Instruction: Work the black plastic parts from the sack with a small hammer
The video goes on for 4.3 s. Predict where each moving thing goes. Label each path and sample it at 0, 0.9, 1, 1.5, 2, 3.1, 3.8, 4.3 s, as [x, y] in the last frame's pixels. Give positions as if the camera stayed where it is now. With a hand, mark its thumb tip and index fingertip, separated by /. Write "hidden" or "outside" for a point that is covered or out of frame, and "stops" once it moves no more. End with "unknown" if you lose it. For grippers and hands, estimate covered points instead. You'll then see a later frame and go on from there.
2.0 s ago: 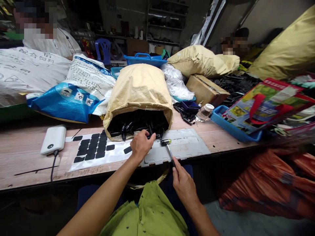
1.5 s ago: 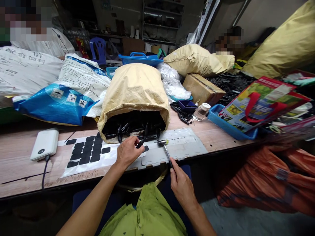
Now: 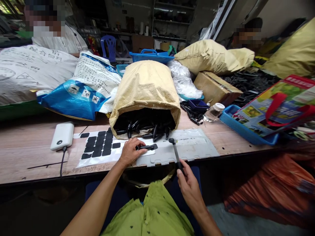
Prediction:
small hammer: [177, 156] [151, 158] [154, 156] [173, 154] [178, 156] stops
black plastic part: [147, 136] [147, 136] [147, 136] [147, 136] [147, 136] [147, 136] [148, 137] [143, 146]
left hand: [146, 149]/[145, 146] [145, 150]/[144, 147] [145, 150]/[145, 147] [145, 150]/[145, 146] [146, 149]/[145, 146] [135, 177]/[136, 172] [149, 142]/[149, 135] [143, 147]/[142, 144]
right hand: [180, 170]/[179, 159] [160, 172]/[155, 158] [161, 171]/[157, 158] [178, 169]/[177, 157] [184, 171]/[182, 158] stops

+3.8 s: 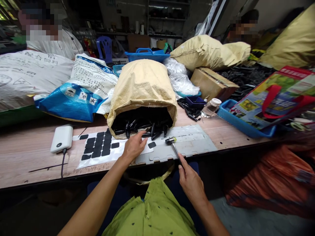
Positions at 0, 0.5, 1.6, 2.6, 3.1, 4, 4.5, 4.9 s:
small hammer: [176, 152] [176, 152] [155, 156] [176, 153] [177, 152] stops
black plastic part: [146, 135] [142, 144] [142, 146] [144, 146] [151, 171] hidden hidden hidden
black plastic part: hidden [149, 134] [149, 134] [149, 134] [149, 134] [149, 134] [143, 141] [144, 146]
left hand: [147, 140]/[147, 134] [142, 146]/[141, 142] [143, 148]/[143, 144] [143, 148]/[143, 145] [148, 171]/[149, 167] [148, 153]/[149, 149] [143, 142]/[141, 140] [143, 148]/[142, 145]
right hand: [182, 167]/[179, 154] [182, 167]/[179, 154] [161, 170]/[157, 155] [182, 166]/[181, 155] stops

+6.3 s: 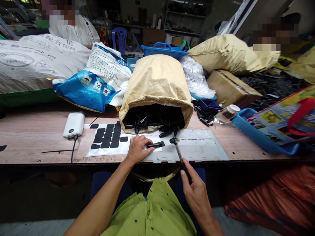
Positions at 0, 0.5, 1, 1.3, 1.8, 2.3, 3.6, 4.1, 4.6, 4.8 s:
small hammer: [180, 156] [184, 156] [184, 155] [184, 155] [184, 156] [180, 157] [182, 155] [187, 155] [194, 155] [194, 155]
black plastic part: [154, 146] [164, 182] hidden hidden hidden hidden hidden hidden hidden hidden
black plastic part: [166, 134] [166, 134] [166, 134] [166, 134] [162, 139] [156, 144] [155, 143] [158, 160] hidden hidden
left hand: [153, 148]/[152, 144] [157, 177]/[159, 173] [137, 174]/[140, 170] [161, 173]/[163, 169] [160, 140]/[159, 138] [155, 146]/[155, 142] [155, 144]/[154, 143] [155, 162]/[157, 158] [141, 167]/[143, 161] [137, 172]/[140, 169]
right hand: [183, 172]/[183, 159] [189, 172]/[188, 160] [190, 173]/[188, 161] [190, 173]/[188, 160] [190, 173]/[188, 161] [182, 174]/[183, 160] [190, 172]/[188, 161] [195, 171]/[193, 160] [199, 169]/[198, 159] [199, 170]/[198, 159]

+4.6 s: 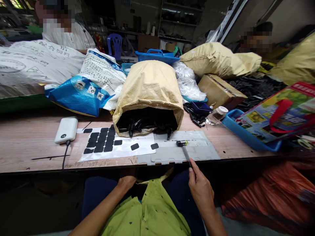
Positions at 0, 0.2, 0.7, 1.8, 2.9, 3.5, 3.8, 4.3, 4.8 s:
small hammer: [187, 155] [187, 155] [186, 155] [178, 156] [170, 155] [187, 154] stops
black plastic part: [138, 124] [138, 124] [137, 123] [147, 145] [148, 147] [155, 184] hidden hidden hidden
left hand: [136, 170]/[138, 164] [133, 175]/[135, 172] [141, 126]/[140, 123] [149, 148]/[147, 145] [148, 149]/[147, 146] [155, 185]/[156, 180] [137, 174]/[138, 168] [158, 156]/[159, 155] [158, 138]/[156, 135]
right hand: [192, 169]/[191, 159] [192, 169]/[191, 159] [192, 169]/[191, 159] [180, 170]/[181, 159] [175, 170]/[175, 158] [191, 170]/[191, 158] stops

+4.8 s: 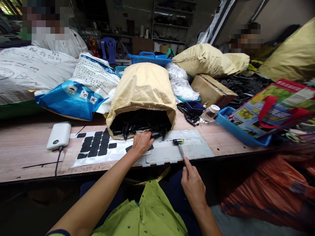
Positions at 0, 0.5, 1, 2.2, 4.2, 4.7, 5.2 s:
small hammer: [182, 153] [182, 153] [183, 154] [159, 159] [181, 153] stops
black plastic part: [155, 136] [151, 143] [145, 148] [145, 148] hidden hidden hidden
black plastic part: hidden hidden hidden hidden [163, 134] [162, 133] [159, 139]
left hand: [153, 139]/[151, 137] [149, 145]/[149, 140] [143, 150]/[143, 146] [143, 150]/[143, 147] [136, 181]/[137, 179] [165, 140]/[166, 134] [157, 145]/[161, 142]
right hand: [186, 168]/[185, 157] [186, 168]/[185, 157] [183, 167]/[186, 156] [162, 173]/[162, 159] [185, 170]/[183, 158] stops

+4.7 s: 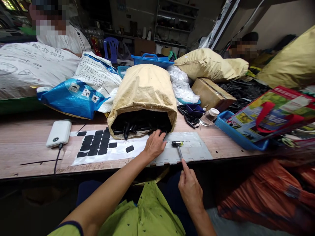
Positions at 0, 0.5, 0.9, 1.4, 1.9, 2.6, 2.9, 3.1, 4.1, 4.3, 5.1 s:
small hammer: [180, 154] [180, 154] [180, 155] [180, 154] [180, 155] [181, 156] [178, 157] [175, 158] [160, 161] [170, 157] [170, 155]
black plastic part: [162, 134] [159, 140] [143, 141] [147, 141] [152, 141] [147, 149] [147, 150] [145, 150] [145, 151] [146, 150] hidden
left hand: [166, 141]/[166, 135] [157, 145]/[161, 143] [144, 145]/[144, 140] [151, 133]/[147, 134] [149, 146]/[146, 146] [147, 150]/[146, 147] [145, 152]/[145, 148] [144, 153]/[144, 149] [144, 152]/[143, 150] [144, 153]/[143, 150] [138, 178]/[140, 177]

